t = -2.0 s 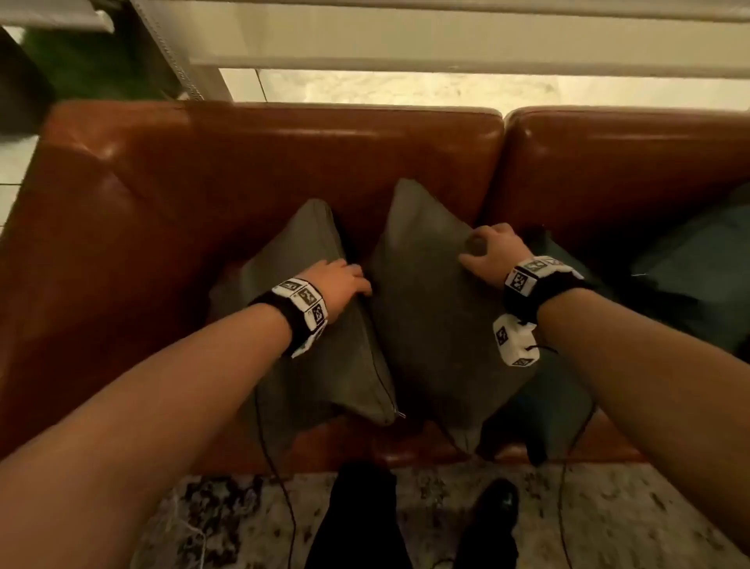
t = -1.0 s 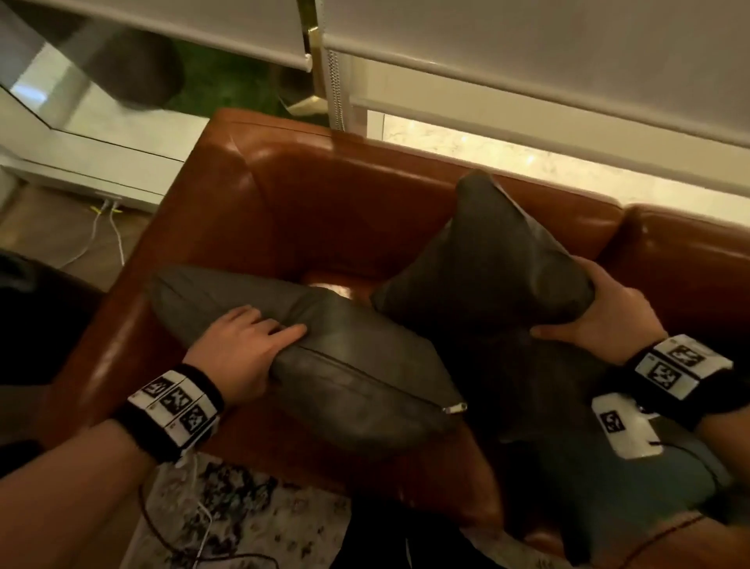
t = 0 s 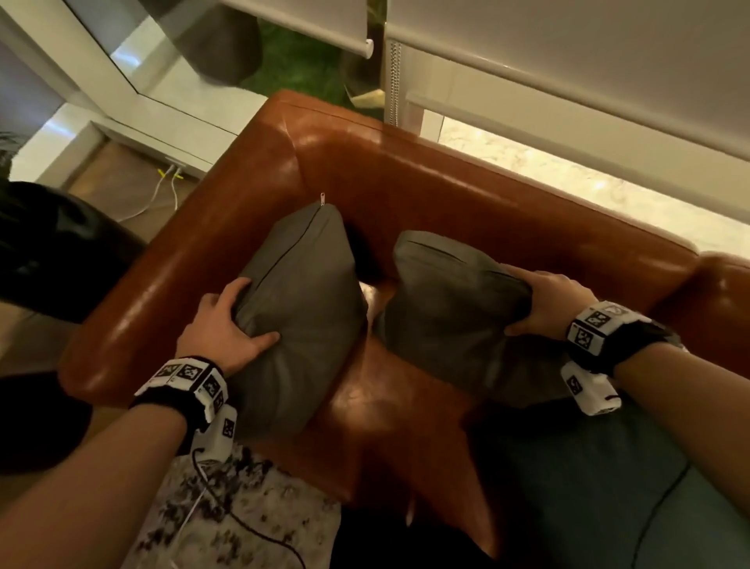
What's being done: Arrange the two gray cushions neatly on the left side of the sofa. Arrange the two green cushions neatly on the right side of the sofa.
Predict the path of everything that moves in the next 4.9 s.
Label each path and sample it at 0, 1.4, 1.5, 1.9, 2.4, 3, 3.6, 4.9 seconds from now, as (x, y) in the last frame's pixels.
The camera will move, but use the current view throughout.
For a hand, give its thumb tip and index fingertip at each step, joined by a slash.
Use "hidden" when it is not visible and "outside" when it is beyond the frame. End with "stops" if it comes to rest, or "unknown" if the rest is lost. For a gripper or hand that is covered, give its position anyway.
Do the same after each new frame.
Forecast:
gray cushion: (299, 317) (407, 373) hidden hidden hidden hidden hidden hidden
gray cushion: (480, 323) (441, 301) (441, 301) (441, 301) (441, 301) (441, 301) hidden hidden
green cushion: (609, 487) (609, 487) (609, 487) (660, 521) outside outside outside outside
left hand: (279, 331)/(249, 281) (552, 487)/(560, 471) (617, 502)/(619, 473) (703, 499)/(612, 412) outside/(691, 500) outside outside outside
right hand: (501, 328)/(497, 264) (709, 565)/(695, 510) outside outside outside outside outside outside

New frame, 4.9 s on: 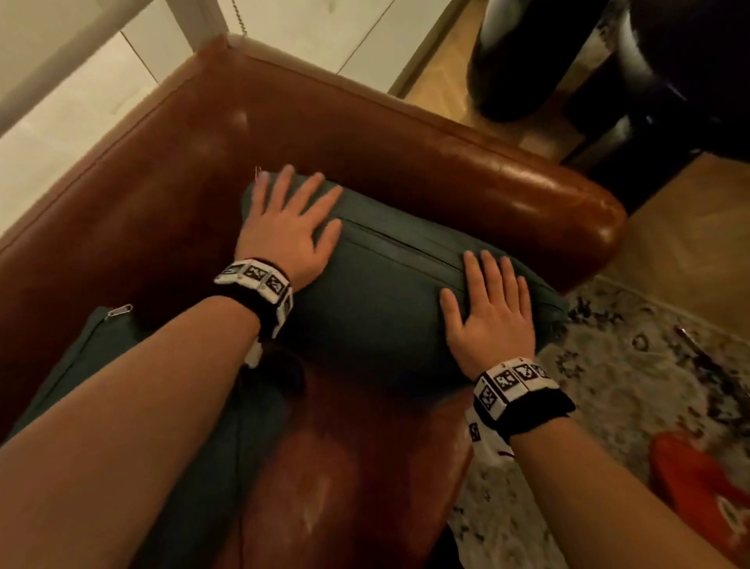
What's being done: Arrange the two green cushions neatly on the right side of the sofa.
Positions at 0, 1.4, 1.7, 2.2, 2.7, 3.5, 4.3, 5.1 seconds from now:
green cushion: (387, 293) (386, 307) (399, 304) (397, 308) (387, 304) (351, 315) (375, 309) (398, 307)
left hand: (337, 225)/(336, 192) (337, 281)/(370, 204) (387, 284)/(415, 236) (381, 254)/(393, 219) (372, 245)/(376, 207) (287, 344)/(273, 328) (272, 205)/(274, 220) (380, 252)/(393, 220)
right hand: (446, 291)/(468, 254) (433, 298)/(471, 270) (405, 287)/(428, 244) (414, 284)/(435, 244) (407, 312)/(411, 267) (320, 247)/(325, 196) (423, 269)/(447, 230) (419, 433)/(391, 400)

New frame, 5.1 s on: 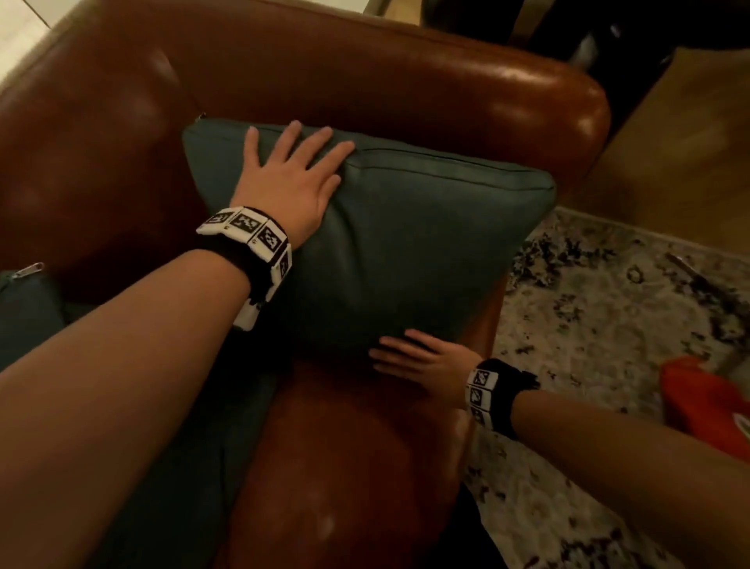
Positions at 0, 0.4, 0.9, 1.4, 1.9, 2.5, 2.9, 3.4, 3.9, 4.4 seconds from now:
green cushion: (369, 241) (365, 244) (337, 237) (312, 229) (362, 251) (363, 258) (375, 259) (366, 253) (359, 256) (367, 260)
left hand: (336, 175)/(346, 140) (381, 203)/(397, 158) (475, 220)/(477, 181) (539, 169)/(500, 182) (434, 186)/(435, 146) (198, 116)/(191, 151) (205, 95)/(193, 132) (383, 160)/(394, 137) (195, 104)/(178, 146) (207, 102)/(187, 141)
right hand: (417, 385)/(381, 354) (415, 282)/(400, 242) (487, 342)/(472, 321) (463, 282)/(470, 258) (509, 168)/(521, 119) (555, 170)/(535, 221) (570, 176)/(545, 219) (390, 156)/(397, 135) (530, 184)/(522, 231) (551, 192)/(542, 227)

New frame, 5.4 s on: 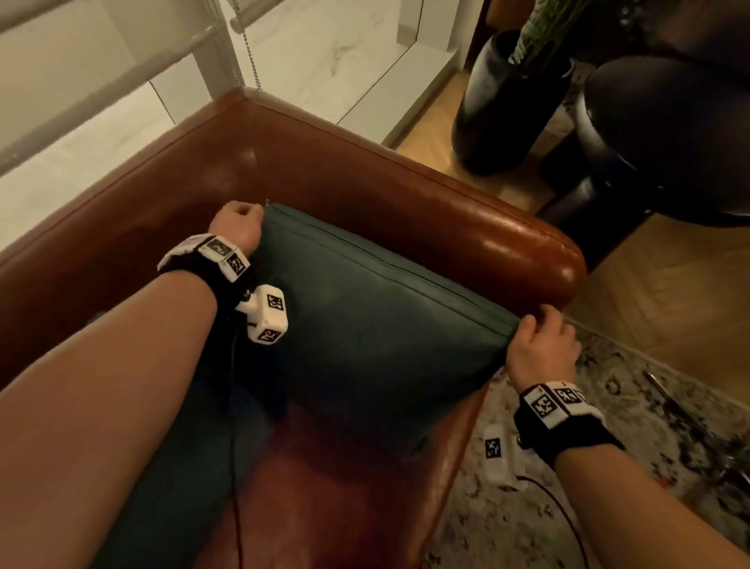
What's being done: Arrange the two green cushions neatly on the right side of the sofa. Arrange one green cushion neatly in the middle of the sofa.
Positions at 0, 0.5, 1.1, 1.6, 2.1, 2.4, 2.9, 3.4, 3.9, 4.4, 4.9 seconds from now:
green cushion: (193, 458) (193, 458) (170, 424) (167, 439) (150, 452) (126, 453) (132, 444) (137, 433) (132, 466) (118, 499) (21, 555)
green cushion: (375, 328) (351, 277) stops
left hand: (261, 207)/(257, 213) outside outside outside outside outside outside outside outside outside (140, 347)/(87, 334)
right hand: (530, 315)/(538, 311) (101, 398)/(83, 364) (102, 322)/(138, 365) outside (71, 522)/(4, 511) (59, 532)/outside (74, 530)/(19, 538) (38, 481)/outside outside (181, 399)/(198, 355) (164, 405)/(157, 371)

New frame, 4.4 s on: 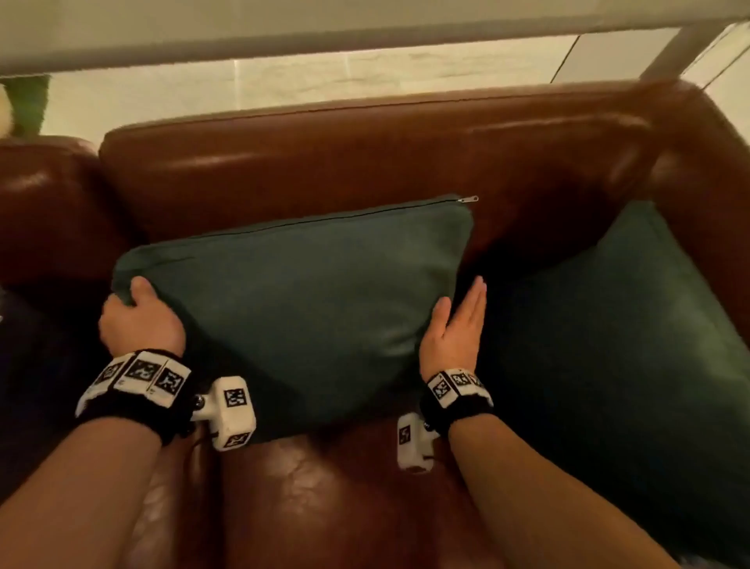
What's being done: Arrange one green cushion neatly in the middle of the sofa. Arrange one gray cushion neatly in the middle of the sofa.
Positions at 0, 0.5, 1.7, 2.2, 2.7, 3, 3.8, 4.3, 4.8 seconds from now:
gray cushion: (29, 375) (29, 375) (29, 375) (29, 375) (29, 375) (29, 375) (29, 375) (29, 375) outside
green cushion: (311, 317) (277, 293) (327, 320) (327, 322) (331, 320) (328, 322) (331, 321) (350, 309) (350, 309)
left hand: (134, 282)/(124, 295) (465, 234)/(434, 194) (227, 287)/(218, 245) (119, 257)/(132, 287) (132, 238)/(125, 273) (275, 244)/(266, 209) (167, 236)/(164, 245) outside outside
right hand: (446, 297)/(476, 276) (440, 291)/(451, 262) (411, 239)/(420, 199) (473, 201)/(468, 234) (476, 204)/(475, 238) (337, 225)/(355, 205) (470, 214)/(483, 222) (124, 275)/(143, 256) outside

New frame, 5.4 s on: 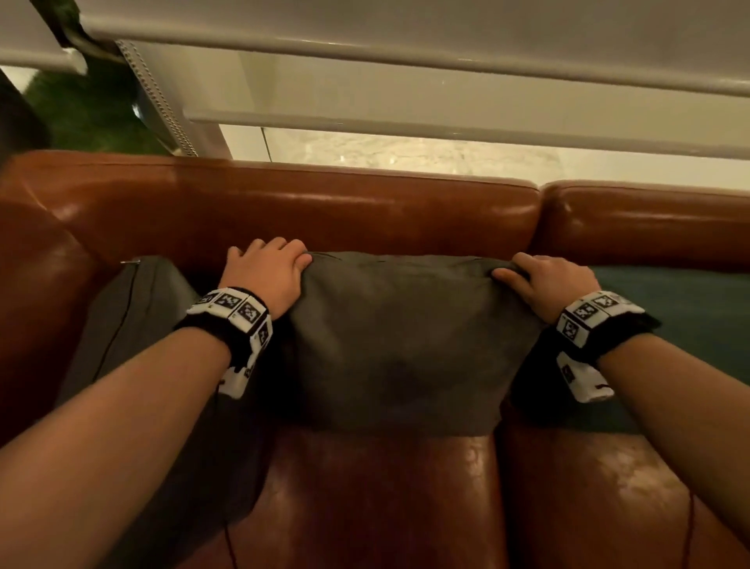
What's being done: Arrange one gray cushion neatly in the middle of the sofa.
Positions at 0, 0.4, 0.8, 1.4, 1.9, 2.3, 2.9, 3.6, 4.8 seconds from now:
left hand: (303, 256)/(301, 256) (361, 277)/(345, 268) (347, 260)/(325, 262) (326, 264)/(307, 261) (356, 319)/(343, 269) (328, 330)/(300, 310) (292, 300)/(295, 297) (294, 340)/(292, 334) (296, 406)/(291, 404)
right hand: (495, 273)/(516, 278) (439, 283)/(451, 265) (497, 254)/(509, 272) (510, 277)/(517, 272) (486, 342)/(498, 298) (502, 334)/(517, 323) (545, 307)/(532, 307) (529, 331)/(529, 332) (505, 405)/(508, 402)

